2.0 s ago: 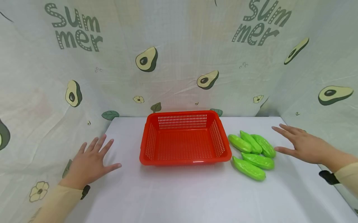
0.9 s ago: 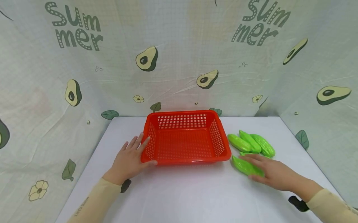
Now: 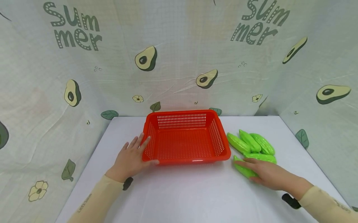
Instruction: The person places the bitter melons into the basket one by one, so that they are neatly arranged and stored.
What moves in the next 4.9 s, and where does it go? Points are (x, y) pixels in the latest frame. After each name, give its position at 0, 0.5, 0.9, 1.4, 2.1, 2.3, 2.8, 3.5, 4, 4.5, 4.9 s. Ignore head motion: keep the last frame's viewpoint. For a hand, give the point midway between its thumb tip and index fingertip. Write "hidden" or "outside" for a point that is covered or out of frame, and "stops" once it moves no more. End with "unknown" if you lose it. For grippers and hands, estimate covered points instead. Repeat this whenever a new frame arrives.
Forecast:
green bitter melon: (246, 169) (246, 170) (246, 170) (254, 169) (242, 127) (223, 123) (188, 128) (171, 136) (165, 138) (162, 140) (161, 141)
right hand: (245, 174) (245, 176) (245, 176) (252, 174) (239, 127) (221, 121) (184, 126) (166, 134) (161, 136) (158, 137) (158, 138)

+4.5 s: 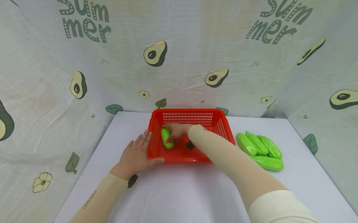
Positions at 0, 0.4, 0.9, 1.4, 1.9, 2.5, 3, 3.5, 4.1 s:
right hand: (163, 135) (163, 136) (170, 133) (214, 120) (252, 136) (255, 140) (250, 143) (247, 145) (243, 148)

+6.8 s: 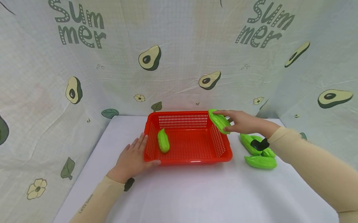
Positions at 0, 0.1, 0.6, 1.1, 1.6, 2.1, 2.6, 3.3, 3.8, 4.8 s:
green bitter melon: (220, 122) (214, 123) (188, 132) (178, 137) (173, 139) stops
right hand: (221, 123) (214, 123) (186, 132) (175, 136) (171, 140) (170, 141) (168, 143) (168, 142) (178, 136) (252, 143)

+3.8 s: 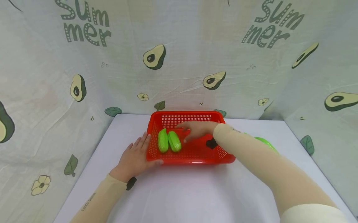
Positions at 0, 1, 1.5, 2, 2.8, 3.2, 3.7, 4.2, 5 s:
right hand: (181, 136) (257, 145) (258, 147) (255, 148) (252, 146) stops

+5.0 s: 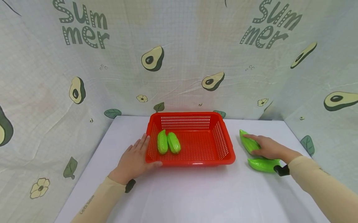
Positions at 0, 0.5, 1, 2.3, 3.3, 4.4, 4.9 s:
green bitter melon: (250, 144) (255, 138) (248, 121) (191, 132) (185, 142) stops
right hand: (249, 146) (254, 141) (248, 124) (190, 133) (182, 143) (183, 143) (190, 136)

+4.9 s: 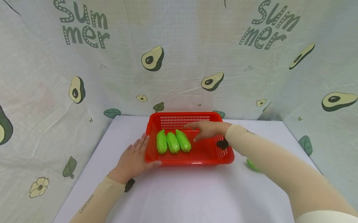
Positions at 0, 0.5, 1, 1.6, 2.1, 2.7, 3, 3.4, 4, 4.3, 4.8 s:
green bitter melon: (265, 149) (265, 149) (265, 149) (265, 149) (265, 149) (264, 149) (264, 149) (264, 149) (266, 144) (264, 137) (252, 123)
right hand: (189, 135) (219, 132) (251, 142) (264, 145) (267, 146) (262, 149) (262, 151) (262, 151) (264, 143) (261, 136) (249, 122)

